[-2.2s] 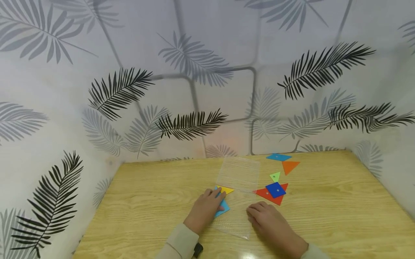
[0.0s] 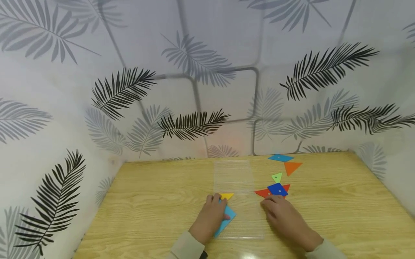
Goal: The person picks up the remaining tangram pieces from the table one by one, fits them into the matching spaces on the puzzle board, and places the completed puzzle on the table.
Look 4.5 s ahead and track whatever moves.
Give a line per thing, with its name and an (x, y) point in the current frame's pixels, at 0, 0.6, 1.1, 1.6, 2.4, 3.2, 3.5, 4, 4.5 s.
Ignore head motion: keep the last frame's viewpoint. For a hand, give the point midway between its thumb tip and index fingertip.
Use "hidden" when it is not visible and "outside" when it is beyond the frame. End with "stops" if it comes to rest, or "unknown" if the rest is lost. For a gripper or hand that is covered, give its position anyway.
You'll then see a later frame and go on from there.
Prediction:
large red triangle piece: (268, 194) (279, 191) (279, 191) (280, 190) (285, 193) (288, 193) stops
dark blue square piece: (278, 190) (287, 188) (290, 183) (292, 179) stops
right hand: (259, 200) (271, 194) (274, 190) (276, 187) (280, 195) (281, 197) (282, 197) (282, 192) (278, 190)

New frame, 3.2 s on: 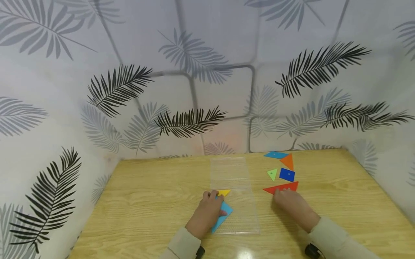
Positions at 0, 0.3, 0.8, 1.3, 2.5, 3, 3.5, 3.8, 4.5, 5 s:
large red triangle piece: (283, 189) (282, 188) (283, 188) (283, 186) (272, 198) (276, 198) (275, 199) (269, 206) (254, 224) (253, 225)
right hand: (277, 193) (277, 194) (277, 188) (273, 186) (272, 193) (275, 188) (274, 188) (268, 193) (253, 208) (251, 208)

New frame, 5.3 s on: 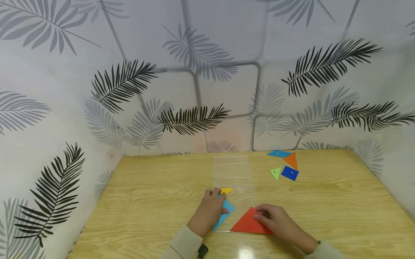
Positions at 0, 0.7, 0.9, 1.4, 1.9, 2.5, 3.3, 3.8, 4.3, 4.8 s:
large red triangle piece: (252, 223) (244, 223) (241, 222) (238, 223) (236, 223) stops
right hand: (250, 207) (243, 207) (241, 207) (237, 207) (236, 206) (236, 207) (234, 209) stops

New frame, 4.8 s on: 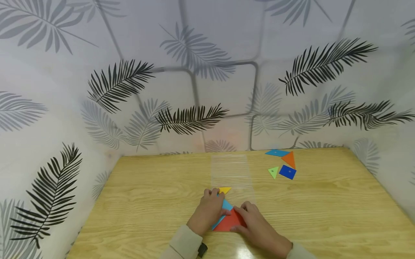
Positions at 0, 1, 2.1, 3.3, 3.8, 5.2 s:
dark blue square piece: (288, 172) (288, 172) (288, 172) (286, 171) (285, 170) (284, 182)
right hand: (231, 210) (231, 211) (238, 208) (280, 170) (280, 169) (282, 184)

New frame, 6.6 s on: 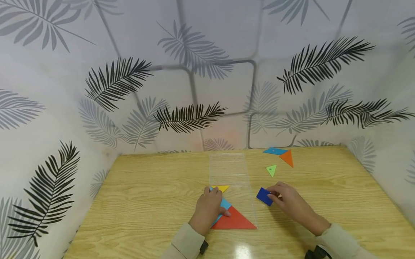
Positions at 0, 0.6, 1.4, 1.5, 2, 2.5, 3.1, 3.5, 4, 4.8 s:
dark blue square piece: (265, 196) (256, 202) (235, 197) (234, 197) (231, 194) stops
right hand: (263, 190) (255, 191) (235, 187) (235, 187) (231, 187) (230, 188) (229, 189) (228, 188) (228, 187) (246, 173)

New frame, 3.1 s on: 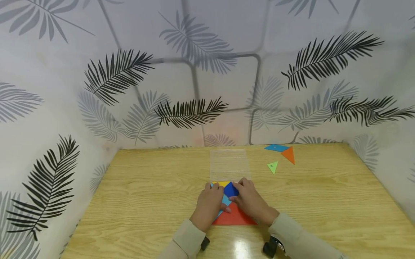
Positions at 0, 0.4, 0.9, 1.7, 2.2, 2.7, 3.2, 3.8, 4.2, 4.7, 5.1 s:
light blue parallelogram piece: (277, 147) (277, 147) (277, 147) (277, 147) (277, 147) (274, 147) (273, 148) (267, 156) (262, 156) (258, 169) (255, 179)
right hand: (230, 185) (229, 185) (229, 184) (247, 170) (267, 153) (268, 148) (268, 148) (263, 154) (259, 154) (253, 160) (251, 173)

